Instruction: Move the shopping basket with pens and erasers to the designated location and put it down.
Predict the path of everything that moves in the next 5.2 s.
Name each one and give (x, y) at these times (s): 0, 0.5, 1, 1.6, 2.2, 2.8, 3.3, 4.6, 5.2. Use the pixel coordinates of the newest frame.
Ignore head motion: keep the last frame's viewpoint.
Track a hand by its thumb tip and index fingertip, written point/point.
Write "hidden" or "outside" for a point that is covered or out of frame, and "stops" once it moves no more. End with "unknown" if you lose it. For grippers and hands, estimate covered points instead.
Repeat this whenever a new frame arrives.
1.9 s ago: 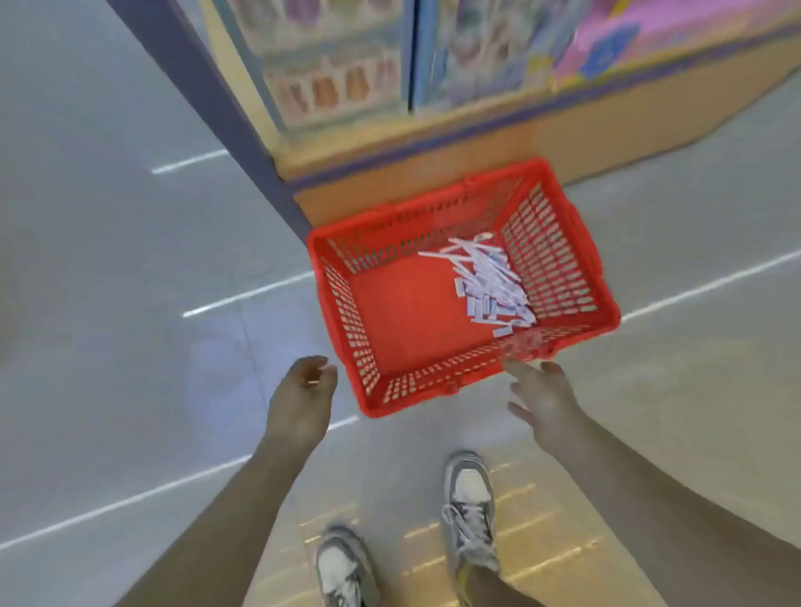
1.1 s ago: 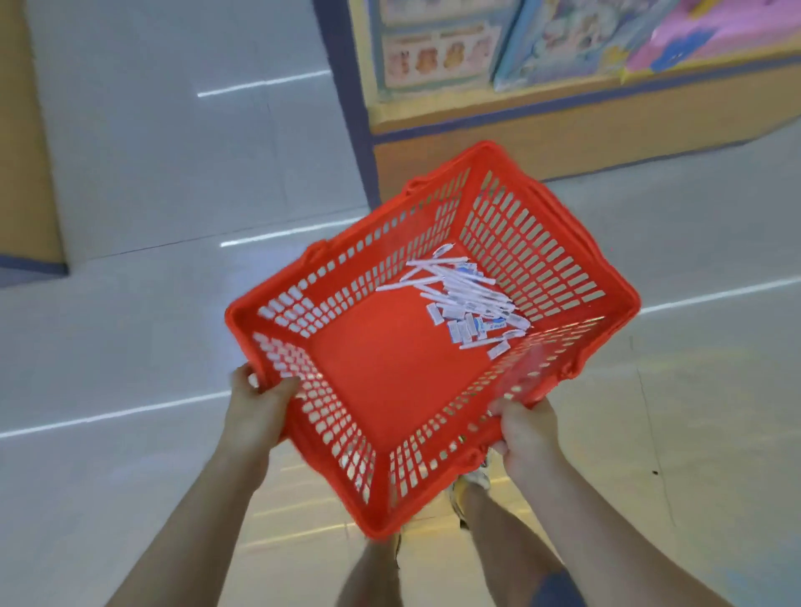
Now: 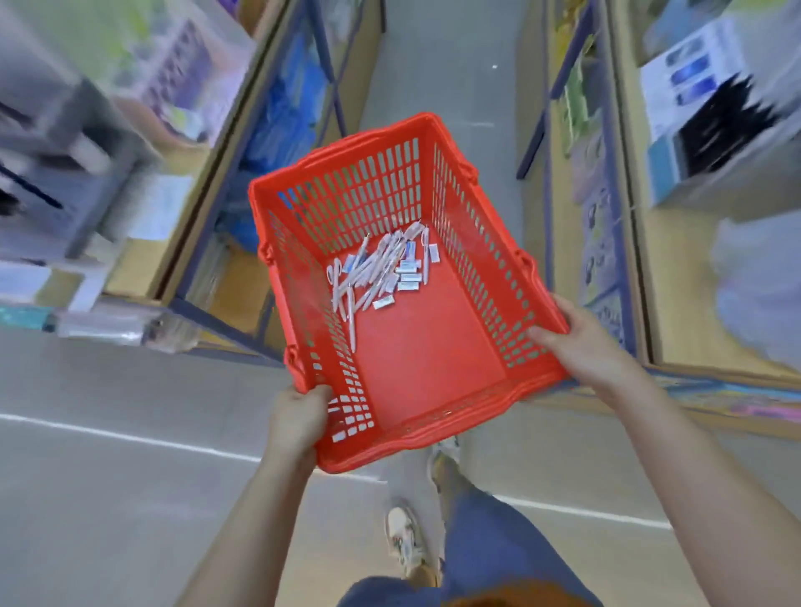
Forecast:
red shopping basket: (411, 300) (450, 129) outside outside outside outside outside (584, 5) (579, 10)
left hand: (331, 394)/(336, 387) (375, 147)/(379, 155) outside outside outside outside outside outside outside
right hand: (529, 336)/(523, 307) (542, 140)/(542, 152) outside outside outside outside outside outside outside

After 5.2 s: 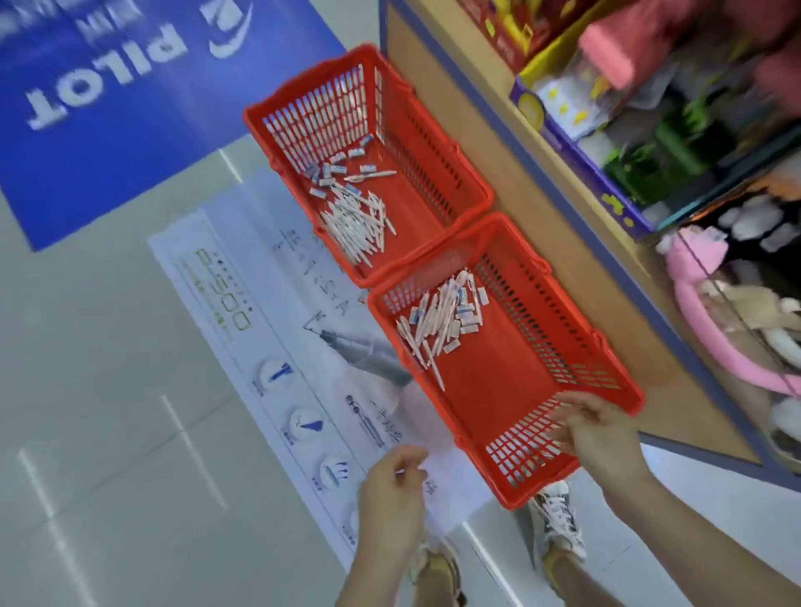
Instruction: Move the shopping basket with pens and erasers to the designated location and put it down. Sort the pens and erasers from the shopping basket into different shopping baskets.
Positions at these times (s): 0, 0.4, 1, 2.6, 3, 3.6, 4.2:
bunch of blue-and-white erasers: hidden hidden hidden (508, 347) (503, 232) (406, 196) (406, 196)
left hand: (411, 471)/(432, 461) (252, 346)/(291, 339) (326, 201)/(345, 206) (497, 334)/(504, 326) (442, 202)/(448, 203) (379, 164)/(397, 169) (461, 301)/(467, 305)
right hand: (562, 421)/(551, 402) (435, 375)/(416, 354) (468, 311)/(469, 293) (504, 324)/(505, 319) (465, 227)/(468, 218) (434, 199)/(430, 182) (485, 342)/(479, 338)

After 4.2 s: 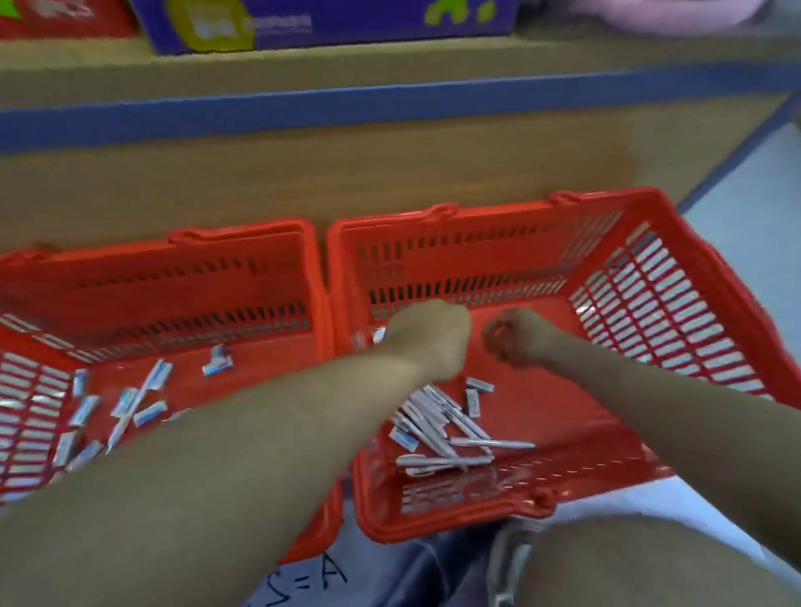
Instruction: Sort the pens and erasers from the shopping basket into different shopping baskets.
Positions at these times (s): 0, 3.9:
left hand: (442, 343)/(447, 339) (417, 424)/(410, 417)
right hand: (498, 347)/(492, 351) (436, 397)/(415, 384)

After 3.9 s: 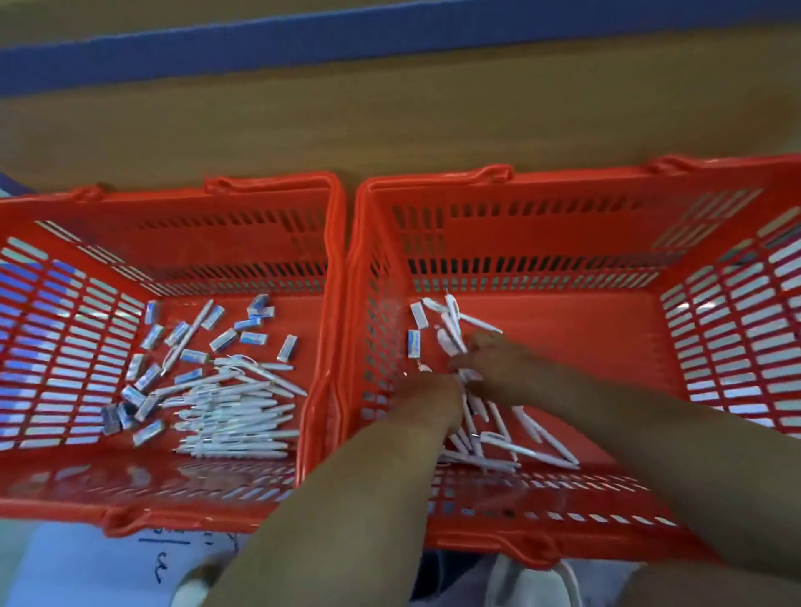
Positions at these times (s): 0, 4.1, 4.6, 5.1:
blue-and-white eraser: hidden (488, 305) (320, 194) (210, 311)
left hand: (437, 411)/(434, 401) (461, 360)/(464, 352) unknown
right hand: (465, 385)/(446, 367) (479, 297)/(478, 305) (309, 205)/(301, 189) (215, 318)/(200, 303)

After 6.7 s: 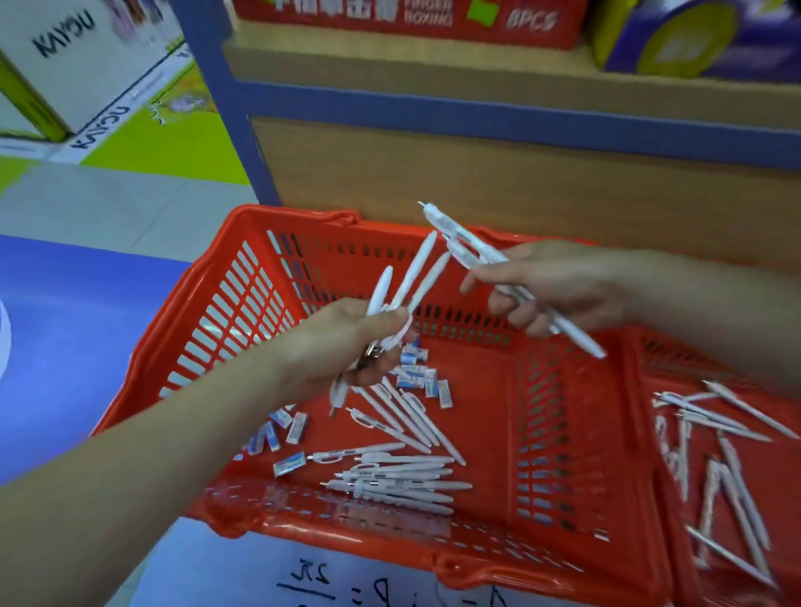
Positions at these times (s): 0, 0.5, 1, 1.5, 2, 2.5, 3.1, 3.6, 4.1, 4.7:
bunch of white pens: (388, 319) (735, 414) (740, 438) hidden hidden hidden hidden hidden hidden hidden
bunch of white pens: (585, 398) outside outside hidden hidden hidden hidden hidden hidden hidden
bunch of white pens: hidden hidden hidden hidden hidden (400, 463) (376, 327) (788, 408) (775, 443) hidden
bunch of white pens: hidden hidden hidden hidden hidden (401, 411) (590, 405) outside outside hidden
left hand: (412, 312)/(412, 346) (748, 425)/(756, 423) (772, 405)/(773, 398) (416, 368)/(439, 387) (390, 481)/(387, 439) (380, 461)/(370, 457) (401, 330)/(399, 354) (793, 397)/(796, 403) (746, 378)/(780, 391) (371, 450)/(376, 444)

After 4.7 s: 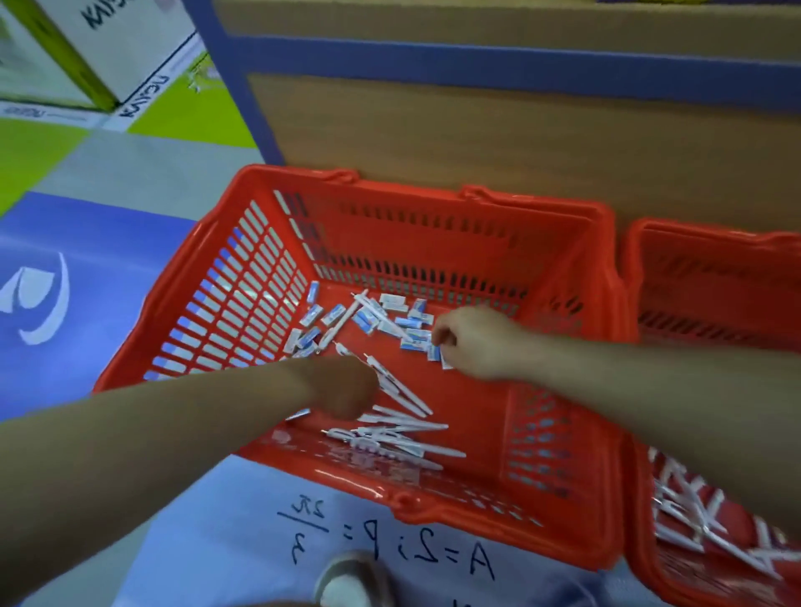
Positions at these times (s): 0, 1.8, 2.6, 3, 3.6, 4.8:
bunch of white pens: (390, 386) (767, 397) hidden hidden hidden hidden
bunch of white pens: hidden hidden (413, 449) (386, 435) (434, 388) (409, 323)
bunch of white pens: hidden hidden hidden hidden (380, 428) (416, 418)
left hand: (361, 403)/(369, 400) (756, 423)/(797, 407) (348, 341)/(362, 344) (341, 422)/(344, 410) (358, 412)/(349, 394) (394, 399)/(403, 389)
right hand: (445, 345)/(433, 344) outside/(785, 394) (457, 331)/(439, 324) (407, 450)/(407, 421) (427, 399)/(444, 399) (409, 341)/(415, 343)

